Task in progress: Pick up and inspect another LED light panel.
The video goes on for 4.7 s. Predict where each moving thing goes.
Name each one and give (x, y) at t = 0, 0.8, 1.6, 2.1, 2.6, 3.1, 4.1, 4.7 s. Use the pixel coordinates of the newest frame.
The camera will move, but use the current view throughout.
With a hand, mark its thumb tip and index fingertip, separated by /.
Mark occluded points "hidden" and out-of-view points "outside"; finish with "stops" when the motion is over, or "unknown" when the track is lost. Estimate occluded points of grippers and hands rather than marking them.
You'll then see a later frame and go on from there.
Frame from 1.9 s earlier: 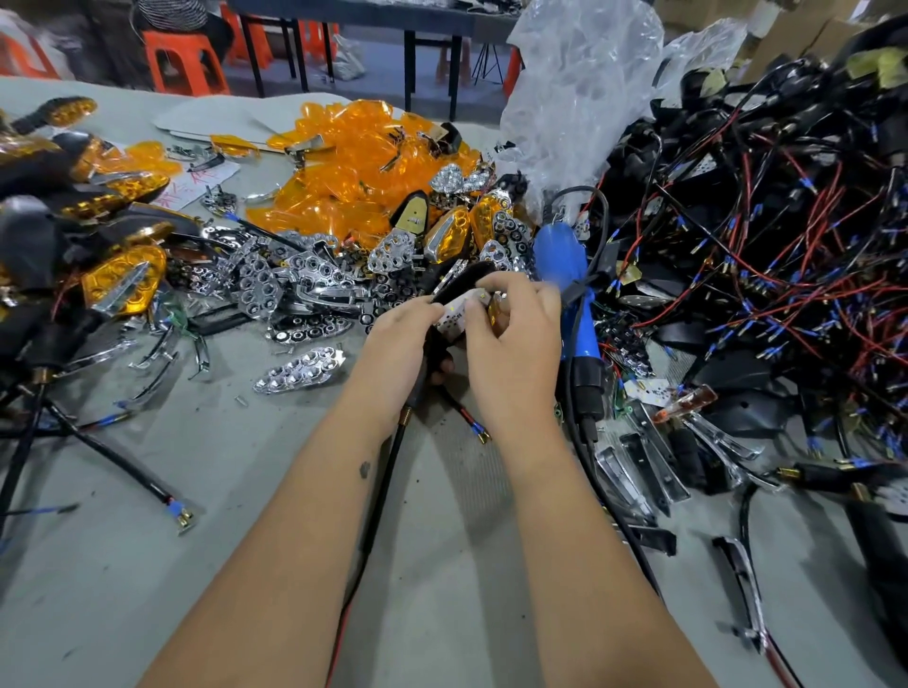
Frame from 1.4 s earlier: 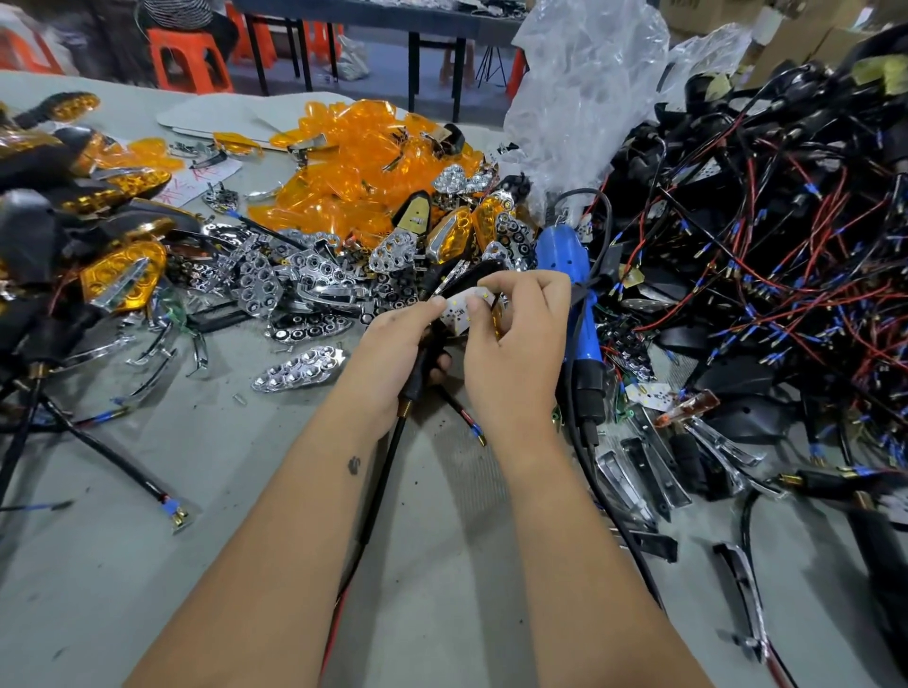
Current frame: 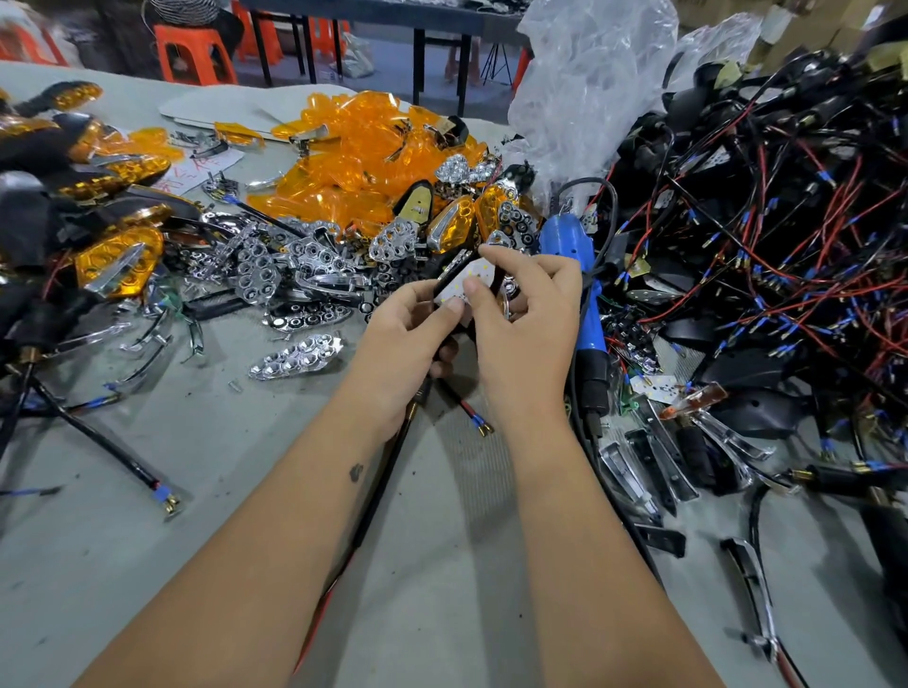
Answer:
black lamp housing with LED board and cable: (454, 301) (345, 271) (364, 281) (424, 310) (424, 325) (434, 322) (473, 326) (452, 338)
chrome LED reflector panel: hidden hidden (438, 279) (485, 272) (473, 288) (470, 297) (513, 296) (480, 269)
left hand: (456, 303)/(459, 294) (341, 251)/(359, 253) (372, 268)/(377, 267) (404, 285)/(437, 292) (429, 283)/(442, 306) (432, 279)/(465, 304) (475, 297)/(506, 288) (459, 293)/(476, 281)
right hand: (469, 278)/(480, 240) (441, 303)/(425, 276) (476, 279)/(463, 287) (506, 255)/(498, 262) (510, 256)/(508, 284) (493, 258)/(480, 284) (551, 268)/(511, 259) (472, 264)/(499, 243)

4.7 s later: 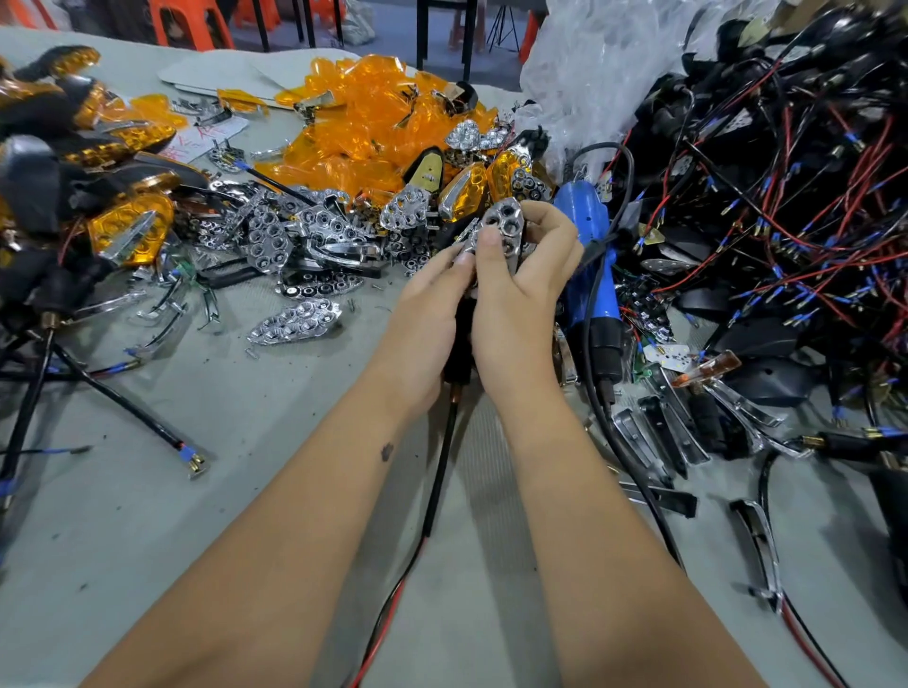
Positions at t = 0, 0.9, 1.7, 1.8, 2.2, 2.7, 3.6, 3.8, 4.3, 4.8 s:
black lamp housing with LED board and cable: (465, 305) (446, 303) (455, 314) (456, 314) (452, 311) (451, 305) (432, 294) (414, 278) (389, 242) (406, 244)
chrome LED reflector panel: (494, 234) (460, 254) (476, 271) (478, 273) (473, 268) (473, 271) (442, 244) (410, 229) (358, 209) (371, 223)
left hand: (472, 259)/(489, 248) (463, 254)/(474, 245) (485, 268)/(500, 268) (486, 265)/(502, 273) (477, 254)/(499, 249) (466, 242)/(492, 213) (441, 241)/(461, 241) (417, 239)/(424, 226) (378, 219)/(368, 211) (396, 233)/(362, 236)
right hand: (486, 228)/(513, 207) (481, 239)/(471, 224) (502, 228)/(485, 229) (502, 228)/(485, 230) (494, 224)/(476, 214) (495, 232)/(474, 224) (478, 235)/(472, 214) (435, 272)/(449, 305) (478, 295)/(476, 303) (510, 271)/(502, 253)

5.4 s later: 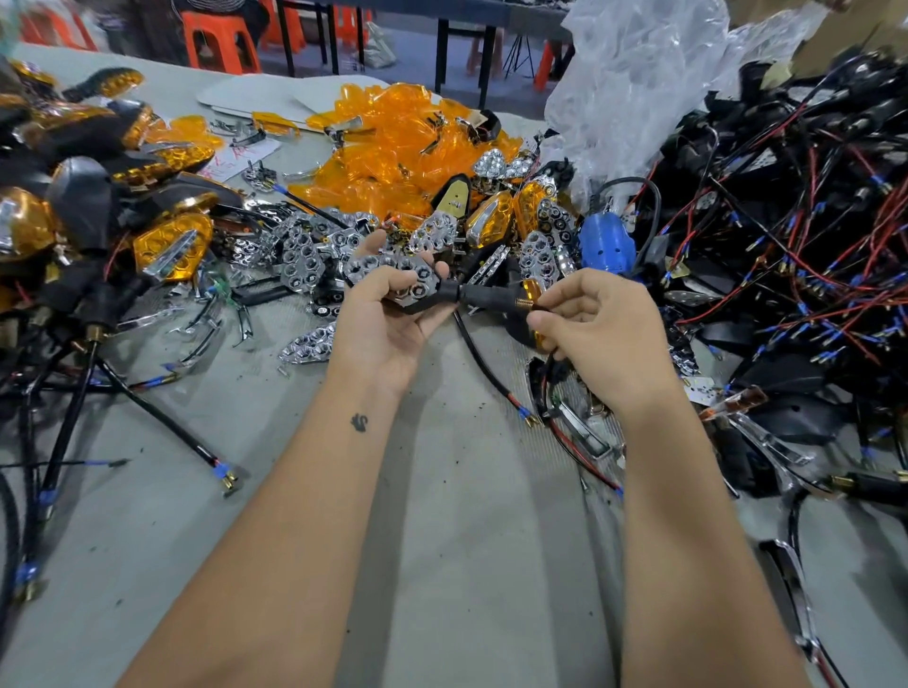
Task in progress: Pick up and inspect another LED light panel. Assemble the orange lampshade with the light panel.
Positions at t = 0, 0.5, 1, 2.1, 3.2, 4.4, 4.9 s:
black lamp housing with LED board and cable: (430, 291) (440, 292) (444, 289) (437, 298) (403, 332) (386, 304) (426, 314)
chrome LED reflector panel: (393, 277) (400, 278) (406, 271) (404, 270) (409, 294) (377, 273) (426, 276)
left hand: (417, 284)/(397, 242) (427, 286)/(395, 251) (407, 262)/(404, 229) (413, 264)/(412, 240) (411, 280)/(391, 255) (360, 264)/(347, 241) (414, 260)/(404, 238)
right hand: (535, 317)/(540, 308) (550, 300)/(541, 313) (542, 314)/(541, 281) (504, 371)/(513, 352) (463, 277)/(471, 307) (382, 221)/(367, 202) (482, 180)/(461, 157)

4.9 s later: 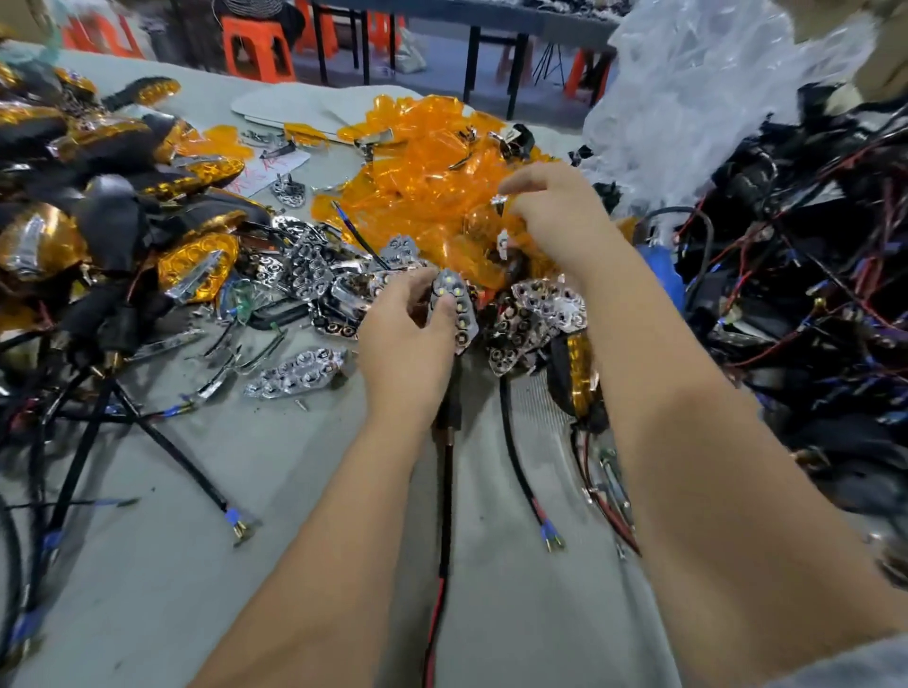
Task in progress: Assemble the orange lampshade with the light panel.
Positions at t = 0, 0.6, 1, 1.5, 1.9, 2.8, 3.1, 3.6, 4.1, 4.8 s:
orange lampshade: hidden (503, 326) (499, 324) (519, 349) (519, 366) (524, 369) (514, 358) (497, 323) (500, 312) (525, 319)
chrome trim strip: hidden hidden hidden hidden hidden hidden hidden (588, 359) (601, 388) (638, 343)
left hand: (442, 291)/(432, 267) (453, 316)/(442, 286) (536, 323)/(532, 286) (481, 309)/(517, 312) (490, 320)/(523, 327) (498, 324)/(528, 328) (478, 321)/(513, 319) (472, 318)/(493, 286) (485, 314)/(483, 281) (501, 319)/(512, 289)
right hand: (518, 207)/(496, 181) (489, 331)/(483, 320) (509, 362)/(504, 316) (626, 343)/(647, 308) (684, 370)/(646, 339) (695, 429)/(636, 391) (654, 444)/(632, 413) (623, 344)/(589, 345) (583, 406)/(582, 381) (625, 334)/(654, 313)

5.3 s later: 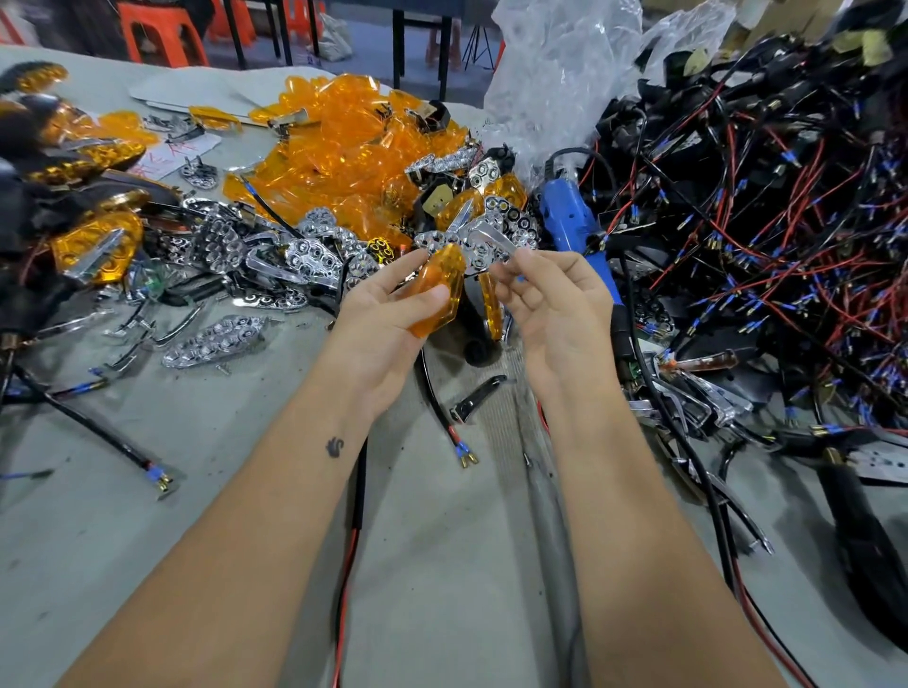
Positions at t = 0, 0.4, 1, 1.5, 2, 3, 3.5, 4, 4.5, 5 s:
orange lampshade: (434, 289) (424, 283) (428, 276) (431, 273) (444, 259) (444, 248) (440, 256) (432, 254) (431, 263) (416, 268)
chrome trim strip: (497, 244) (489, 245) (483, 245) (485, 254) (485, 263) (486, 263) (485, 260) (454, 255) (442, 264) (432, 267)
left hand: (442, 296)/(432, 253) (431, 282)/(428, 260) (441, 281)/(432, 270) (425, 273)/(435, 269) (420, 273)/(443, 261) (457, 268)/(454, 247) (442, 267)/(450, 252) (423, 249)/(428, 245) (451, 269)/(434, 250) (441, 268)/(420, 251)
right hand: (513, 258)/(526, 259) (511, 251)/(502, 245) (494, 260)/(499, 219) (459, 288)/(492, 216) (470, 264)/(482, 227) (468, 263)/(490, 251) (461, 258)/(478, 241) (461, 250)/(464, 240) (461, 264)/(461, 273) (432, 299)/(442, 232)

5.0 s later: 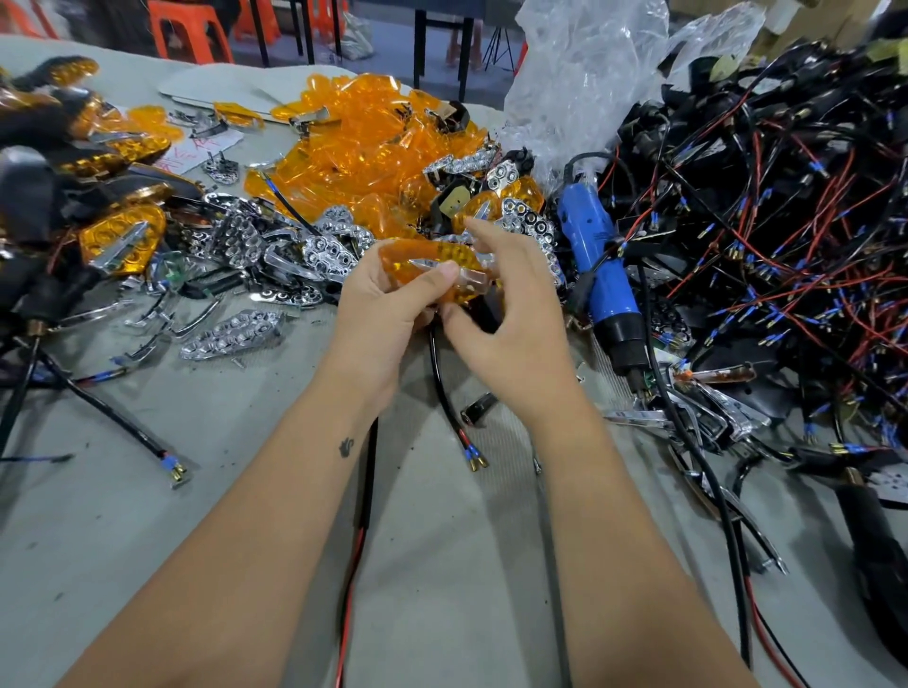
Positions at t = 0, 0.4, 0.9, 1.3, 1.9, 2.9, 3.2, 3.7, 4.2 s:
black lamp housing with LED board and cable: hidden (375, 328) (379, 326) (386, 315) (437, 330) (431, 338) (431, 338) (425, 322) (370, 286)
chrome LED reflector panel: hidden (372, 290) (379, 283) (394, 271) (457, 286) (449, 292) (449, 290) (435, 274) (350, 240)
orange lampshade: (433, 270) (481, 261) (483, 262) (512, 283) (532, 275) (519, 283) (518, 282) (509, 281) (431, 351)
chrome trim strip: (448, 270) (492, 268) (493, 269) hidden hidden hidden hidden hidden hidden
left hand: (457, 271)/(437, 253) (332, 238)/(367, 233) (400, 279)/(351, 267) (409, 274)/(391, 262) (467, 289)/(473, 258) (455, 259)/(475, 267) (451, 263)/(476, 272) (437, 253)/(446, 234) (350, 231)/(352, 216)
right hand: (447, 301)/(460, 234) (450, 272)/(467, 244) (451, 269)/(468, 248) (467, 297)/(485, 263) (480, 260)/(491, 245) (470, 278)/(475, 252) (470, 278)/(474, 255) (463, 291)/(471, 258) (398, 384)/(439, 372)

